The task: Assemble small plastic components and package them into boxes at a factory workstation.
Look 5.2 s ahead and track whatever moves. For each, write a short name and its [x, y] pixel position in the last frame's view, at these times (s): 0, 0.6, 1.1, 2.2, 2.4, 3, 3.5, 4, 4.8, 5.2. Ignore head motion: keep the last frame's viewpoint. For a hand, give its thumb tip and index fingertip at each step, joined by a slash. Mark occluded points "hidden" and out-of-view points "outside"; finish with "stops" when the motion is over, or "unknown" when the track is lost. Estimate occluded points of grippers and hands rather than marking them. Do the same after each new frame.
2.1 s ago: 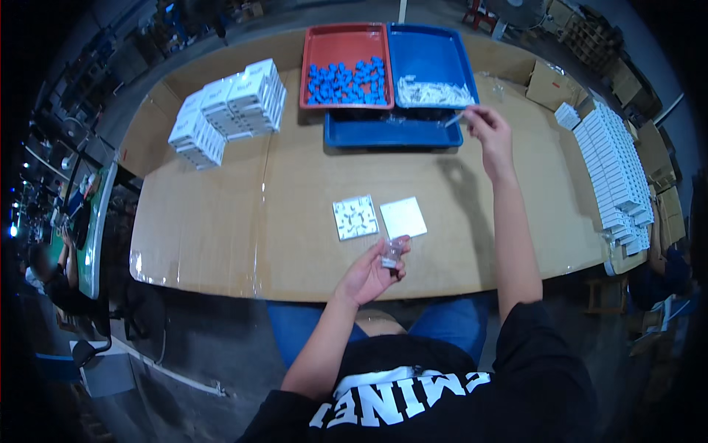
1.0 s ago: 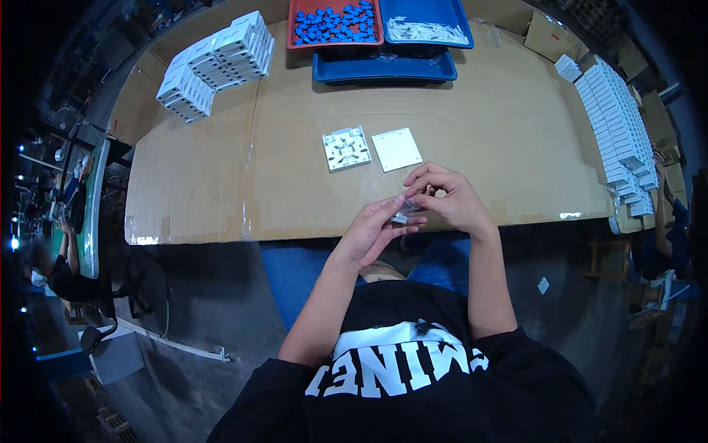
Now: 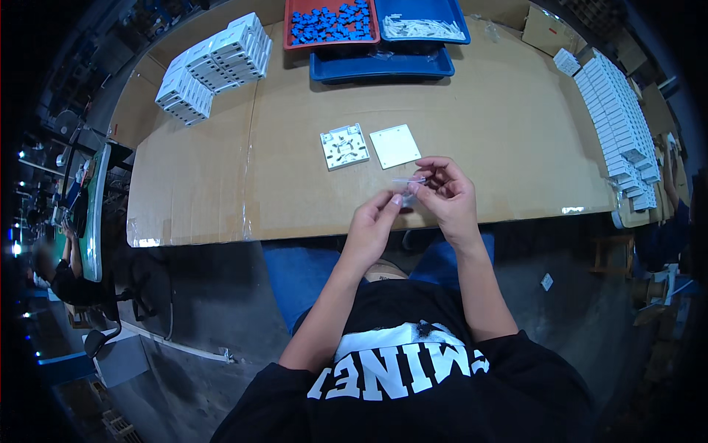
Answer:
small clear plastic parts bag: [406, 192] [399, 201] [400, 200] [397, 207] [399, 206] [397, 208] [398, 207] [401, 199] [396, 196] [392, 195]
left hand: [402, 198]/[414, 199] [385, 193]/[387, 187] [385, 192]/[387, 187] [392, 200]/[392, 195] [392, 200]/[391, 196] [386, 197]/[391, 194] [376, 196]/[389, 198] [378, 198]/[382, 196] [382, 199]/[380, 193] [381, 200]/[375, 191]
right hand: [413, 188]/[417, 164] [410, 190]/[407, 182] [412, 189]/[409, 184] [401, 198]/[400, 192] [402, 197]/[400, 191] [409, 197]/[403, 192] [414, 197]/[412, 196] [417, 191]/[409, 179] [397, 201]/[396, 185] [401, 197]/[398, 189]

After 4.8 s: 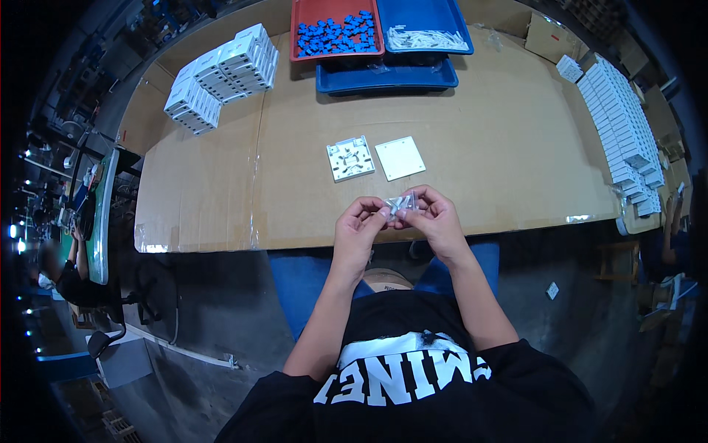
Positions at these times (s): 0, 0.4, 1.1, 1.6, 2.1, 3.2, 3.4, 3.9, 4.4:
small clear plastic parts bag: [400, 207] [397, 207] [396, 206] [387, 207] [389, 212] [389, 209] [389, 210] [390, 215] [367, 179]
left hand: [386, 211]/[385, 205] [385, 212]/[380, 202] [391, 215]/[382, 199] [385, 214]/[372, 190] [383, 214]/[377, 198] [380, 210]/[376, 197] [378, 212]/[379, 203] [380, 211]/[389, 207] [357, 183]/[358, 176]
right hand: [402, 213]/[401, 197] [406, 209]/[402, 200] [402, 208]/[401, 202] [398, 216]/[393, 203] [397, 213]/[395, 207] [401, 210]/[400, 206] [404, 208]/[400, 205] [410, 211]/[399, 207] [383, 179]/[381, 172]

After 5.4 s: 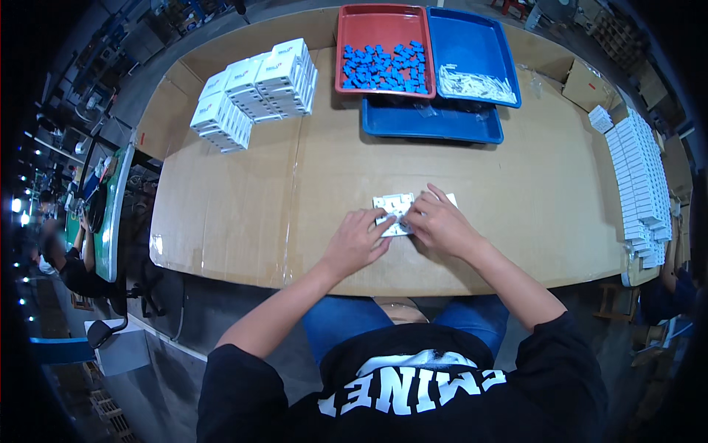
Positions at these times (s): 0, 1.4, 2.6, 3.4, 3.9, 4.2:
small blue plastic connector: hidden [410, 37] [412, 187] [395, 230] [388, 226] [388, 222]
left hand: [386, 242]/[394, 219] [388, 244]/[382, 207] [392, 247]/[374, 207] [396, 262]/[380, 217] stops
right hand: [413, 230]/[410, 223] [415, 42]/[417, 36] [424, 182]/[414, 173] [398, 237]/[397, 222] [391, 236]/[390, 224] [397, 241]/[392, 224]

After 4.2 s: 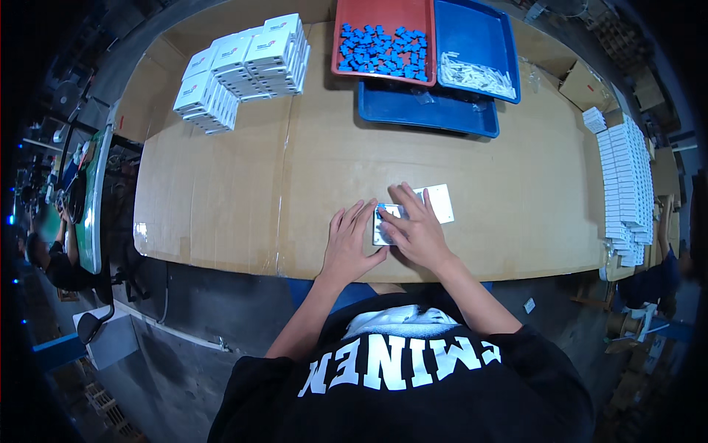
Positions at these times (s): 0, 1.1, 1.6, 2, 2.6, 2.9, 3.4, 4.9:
small clear plastic parts bag: hidden [380, 220] [382, 232] [394, 234] [404, 239] [405, 240] hidden hidden
white plastic box base: [386, 225] [375, 222] [377, 230] [387, 232] [396, 237] [395, 236] [392, 243] [392, 246]
white square box lid: [437, 204] [447, 201] [444, 200] [455, 195] [426, 219] [419, 217] [413, 234] [409, 240]
small blue plastic connector: [383, 207] [405, 220] [400, 245] [413, 249] [424, 250] [424, 252] [423, 257] [418, 262]
left hand: [385, 249]/[375, 205] [357, 219]/[370, 202] [356, 217]/[388, 208] [370, 215]/[411, 212] [378, 219]/[418, 219] [383, 217]/[416, 214] [381, 220]/[414, 218] [383, 222]/[413, 225]
right hand: [391, 227]/[387, 209] [445, 209]/[456, 187] [440, 215]/[447, 189] [482, 185]/[444, 170] [434, 211]/[408, 201] [426, 214]/[405, 204] [414, 235]/[398, 218] [405, 238]/[391, 229]

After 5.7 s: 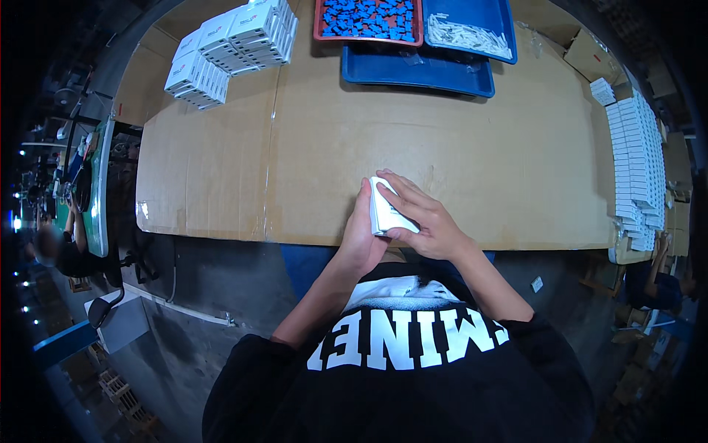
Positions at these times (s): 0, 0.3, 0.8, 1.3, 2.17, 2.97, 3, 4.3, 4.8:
white plastic box base: [375, 212] [376, 212] [379, 210] [382, 210] [410, 202] [427, 192] [427, 193] [428, 208] [418, 206]
white square box lid: [392, 209] [393, 209] [396, 210] [406, 210] [416, 216] [419, 209] [420, 211] [429, 219] [420, 217]
small blue plastic connector: hidden hidden hidden hidden hidden [410, 190] [408, 193] [402, 216] [394, 213]
left hand: [361, 181]/[395, 177] [363, 180]/[397, 179] [367, 179]/[403, 179] [376, 178]/[408, 177] [418, 223]/[423, 184] [414, 220]/[403, 178] [415, 220]/[406, 177] [415, 231]/[419, 196] [415, 225]/[415, 193]
right hand: [387, 235]/[379, 188] [389, 239]/[380, 189] [390, 247]/[383, 193] [403, 240]/[399, 186] [428, 217]/[422, 184] [441, 211]/[439, 181] [441, 214]/[438, 184] [438, 228]/[441, 198] [431, 223]/[432, 194]

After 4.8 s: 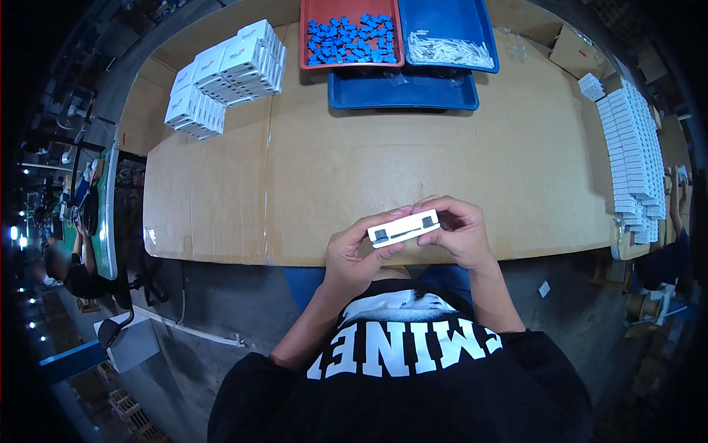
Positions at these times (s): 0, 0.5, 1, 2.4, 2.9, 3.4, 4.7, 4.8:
white plastic box base: [403, 226] [398, 220] [386, 196] [394, 179] [385, 177] [381, 170] [457, 146] [493, 141]
white square box lid: [405, 237] [401, 227] [389, 216] [394, 196] [381, 192] [375, 184] [465, 154] [498, 148]
small blue plastic connector: [381, 235] [376, 228] [362, 197] [392, 170] hidden hidden hidden hidden
left hand: [401, 245]/[399, 215] [396, 237]/[394, 209] [387, 224]/[378, 200] [380, 209]/[377, 187] [371, 204]/[362, 181] [359, 187]/[359, 165] [391, 226]/[393, 210] [409, 224]/[411, 210]
right hand: [417, 241]/[416, 213] [411, 235]/[411, 210] [405, 222]/[404, 193] [411, 197]/[407, 170] [391, 187]/[393, 163] [394, 181]/[395, 163] [449, 169]/[472, 135] [479, 157]/[505, 133]

